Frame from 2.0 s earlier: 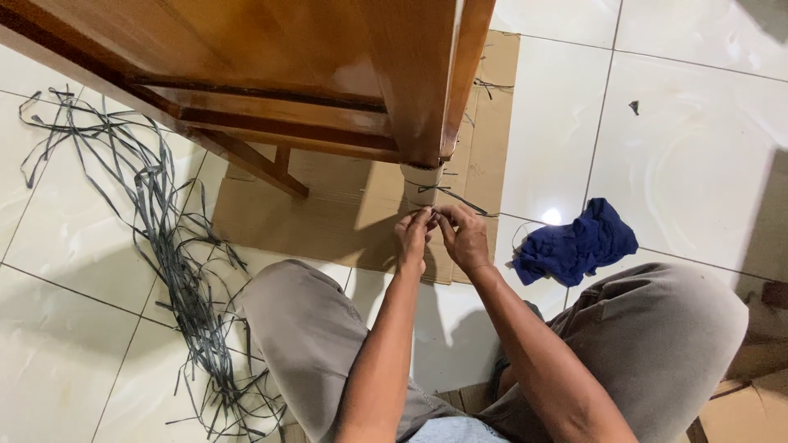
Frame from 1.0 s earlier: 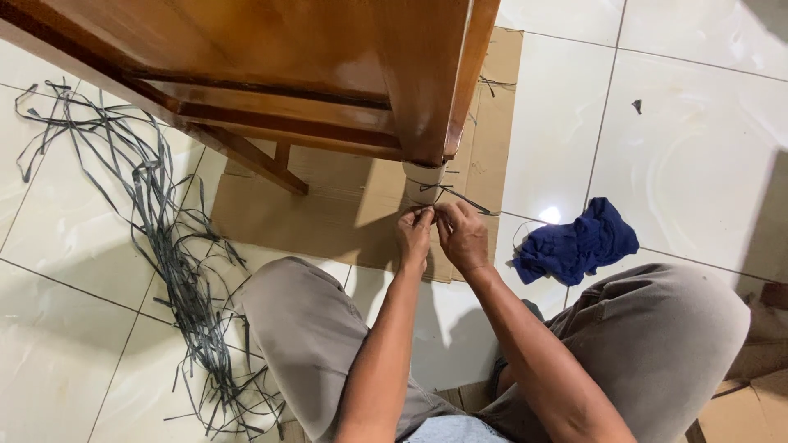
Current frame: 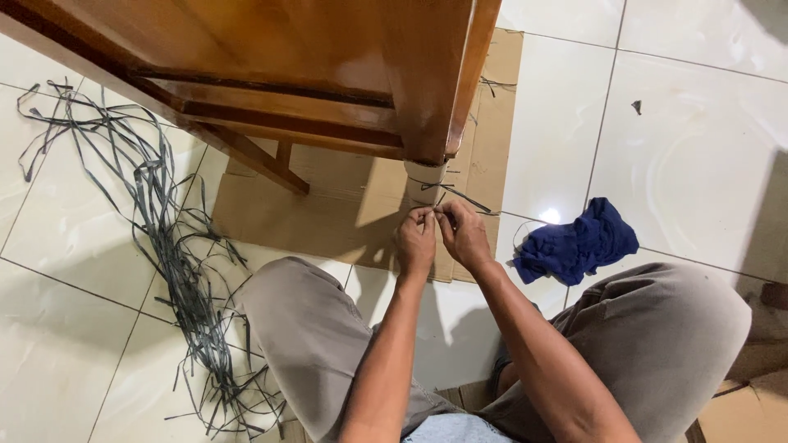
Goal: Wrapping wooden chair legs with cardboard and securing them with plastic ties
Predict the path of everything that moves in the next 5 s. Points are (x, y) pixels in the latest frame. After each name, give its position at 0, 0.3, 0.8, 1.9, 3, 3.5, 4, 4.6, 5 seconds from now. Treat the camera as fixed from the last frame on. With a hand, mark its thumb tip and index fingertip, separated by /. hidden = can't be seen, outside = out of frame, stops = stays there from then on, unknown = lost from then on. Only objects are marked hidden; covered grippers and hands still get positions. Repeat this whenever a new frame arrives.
black plastic tie: (436, 208) (432, 207) (429, 206) (448, 233) stops
left hand: (431, 215)/(430, 214) (423, 208)/(421, 214) (418, 214)/(418, 208) (436, 273)/(434, 270) (343, 369)/(336, 359) (325, 385)/(317, 382) (329, 389)/(322, 382) (285, 410)/(274, 416) (309, 389)/(297, 381)
right hand: (439, 217)/(438, 214) (446, 214)/(447, 211) (450, 208)/(454, 209) (453, 280)/(452, 274) (364, 359)/(360, 343) (360, 353)/(357, 346) stops

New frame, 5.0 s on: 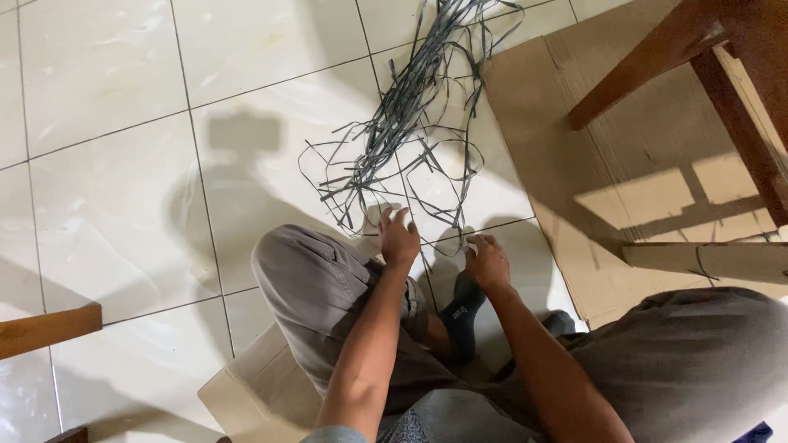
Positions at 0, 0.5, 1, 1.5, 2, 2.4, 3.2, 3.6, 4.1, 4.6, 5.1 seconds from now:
black plastic tie: hidden hidden (449, 218) (438, 211) (435, 209) (420, 206) (421, 197) (429, 204) stops
left hand: (411, 224)/(408, 210) (396, 237)/(396, 223) (431, 220)/(435, 211) (402, 186)/(403, 187) (416, 184)/(418, 184) (371, 181)/(372, 180) (359, 176)/(347, 174) (422, 215)/(403, 202) (444, 259)/(452, 238) (431, 253)/(429, 241) (439, 245)/(445, 230)
right hand: (467, 251)/(469, 241) (473, 247)/(475, 238) (475, 245)/(473, 241) (472, 240)/(469, 233) (454, 221)/(451, 203) (449, 232)/(448, 237) (485, 222)/(479, 228) (510, 215)/(492, 221) (513, 218)/(495, 225) (509, 224)/(493, 229) (507, 224)/(493, 232)

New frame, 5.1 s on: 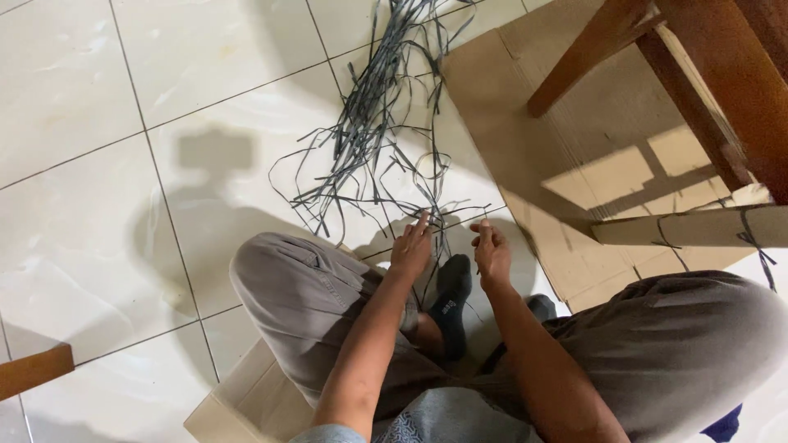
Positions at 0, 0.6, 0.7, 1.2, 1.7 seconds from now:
black plastic tie: hidden (396, 210) (393, 221) (443, 201) (506, 201)
left hand: (422, 247)/(425, 232) (399, 200)/(390, 191) (396, 194)/(383, 185) (447, 185)/(441, 179) (492, 180)/(494, 178)
right hand: (484, 221)/(472, 229) (460, 238)/(457, 240) (427, 261)/(422, 258) (458, 208)/(445, 199) (520, 218)/(515, 228)

